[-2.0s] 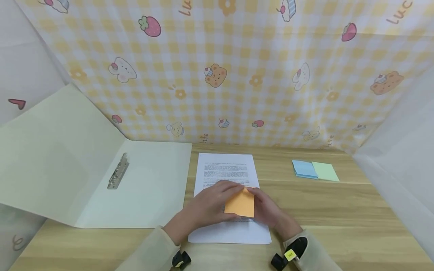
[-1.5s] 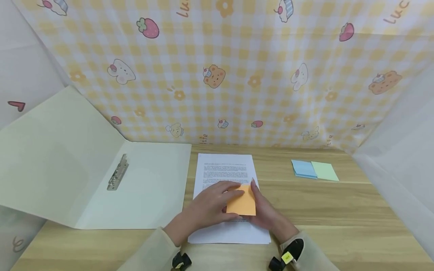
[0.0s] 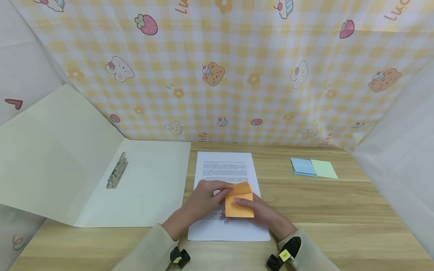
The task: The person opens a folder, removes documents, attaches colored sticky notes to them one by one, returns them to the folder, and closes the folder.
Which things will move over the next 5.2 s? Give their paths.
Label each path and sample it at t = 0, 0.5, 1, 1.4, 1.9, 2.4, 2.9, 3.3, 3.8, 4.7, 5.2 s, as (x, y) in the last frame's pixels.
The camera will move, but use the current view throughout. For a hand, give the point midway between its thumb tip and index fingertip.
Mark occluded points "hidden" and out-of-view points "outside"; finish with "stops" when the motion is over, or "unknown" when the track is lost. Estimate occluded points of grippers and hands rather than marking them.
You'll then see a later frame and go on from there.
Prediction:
orange sticky note pad: (239, 205) (239, 204) (239, 203) (239, 203) (241, 201) (261, 204) (279, 203) (283, 203) stops
single orange sticky note: (241, 188) (237, 184) (232, 179) (227, 174) (222, 168) (223, 170) (225, 179) (229, 184) (231, 187) stops
left hand: (232, 191) (228, 187) (223, 181) (219, 175) (217, 174) (217, 176) (220, 182) (220, 185) stops
right hand: (228, 197) (227, 197) (226, 199) (225, 200) (228, 199) (253, 202) (273, 202) (279, 202) (287, 206) (243, 193) (234, 187)

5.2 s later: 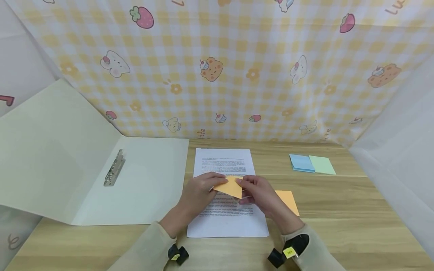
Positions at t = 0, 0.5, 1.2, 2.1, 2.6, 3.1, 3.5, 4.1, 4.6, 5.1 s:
single orange sticky note: (230, 187) (226, 184) (213, 183) (210, 185) (211, 186) (211, 187) (212, 187) (209, 187) (212, 185) (212, 185)
left hand: (222, 184) (213, 173) (202, 173) (199, 178) (199, 179) (199, 180) (203, 187) (202, 190) stops
right hand: (233, 184) (231, 180) (221, 176) (217, 179) (217, 179) (216, 180) (217, 179) (205, 180) unknown

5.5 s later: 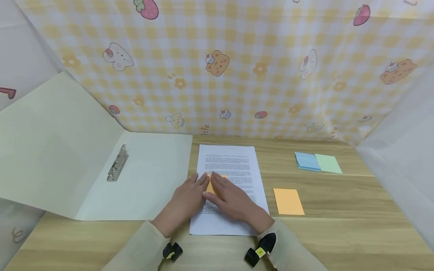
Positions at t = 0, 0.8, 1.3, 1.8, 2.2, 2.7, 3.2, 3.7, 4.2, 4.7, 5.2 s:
blue sticky note pad: (307, 161) (307, 161) (307, 161) (307, 161) (307, 161) (305, 159) (304, 164) (305, 166) (306, 163) (301, 166) (289, 177)
right hand: (206, 185) (222, 185) (256, 168) (291, 165) (304, 159) (299, 160) (302, 162) (306, 163) (306, 161) (294, 163) (281, 175)

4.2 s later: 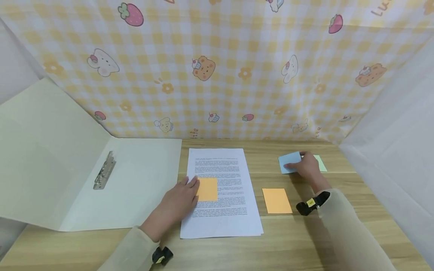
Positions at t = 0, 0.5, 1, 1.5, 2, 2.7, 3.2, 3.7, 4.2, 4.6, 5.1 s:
blue sticky note pad: (290, 163) (285, 166) (273, 176) (252, 193) (247, 200) (247, 198) (243, 203) (241, 204) stops
single blue sticky note: hidden hidden hidden hidden hidden hidden (247, 192) (244, 190) (238, 185) (231, 182) (220, 172)
left hand: (195, 192) (196, 192) (203, 189) (245, 192) (246, 210) (242, 202) (240, 198) (237, 193) (231, 188) (226, 184) (214, 170)
right hand: (292, 160) (281, 163) (269, 175) (245, 192) (237, 199) (236, 195) unknown

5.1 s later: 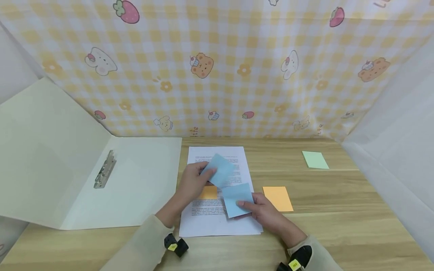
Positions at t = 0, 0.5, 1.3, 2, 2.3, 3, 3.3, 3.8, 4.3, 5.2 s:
blue sticky note pad: (238, 200) (238, 197) (279, 188) (304, 191) (305, 192) stops
single blue sticky note: (219, 170) (211, 162) (219, 169) (227, 179) (228, 179) (229, 181) (230, 182) (233, 184) (233, 185) (232, 171)
left hand: (213, 168) (208, 165) (216, 174) (222, 182) (223, 183) (224, 184) (225, 185) (225, 185) (220, 184) (217, 165)
right hand: (232, 200) (231, 196) (279, 182) (307, 187) (310, 189) (308, 188) (265, 189) (236, 185) (239, 180) (239, 165)

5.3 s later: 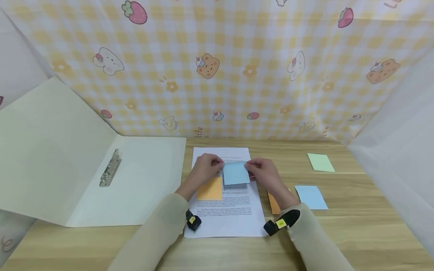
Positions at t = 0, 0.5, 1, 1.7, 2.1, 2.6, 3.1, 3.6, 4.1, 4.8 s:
left hand: (222, 166) (221, 166) (219, 167) (219, 168) (220, 168) (224, 175) stops
right hand: (244, 166) (241, 167) (239, 168) (239, 168) (239, 167) (239, 166) (238, 165) (216, 171) (216, 173) (230, 173)

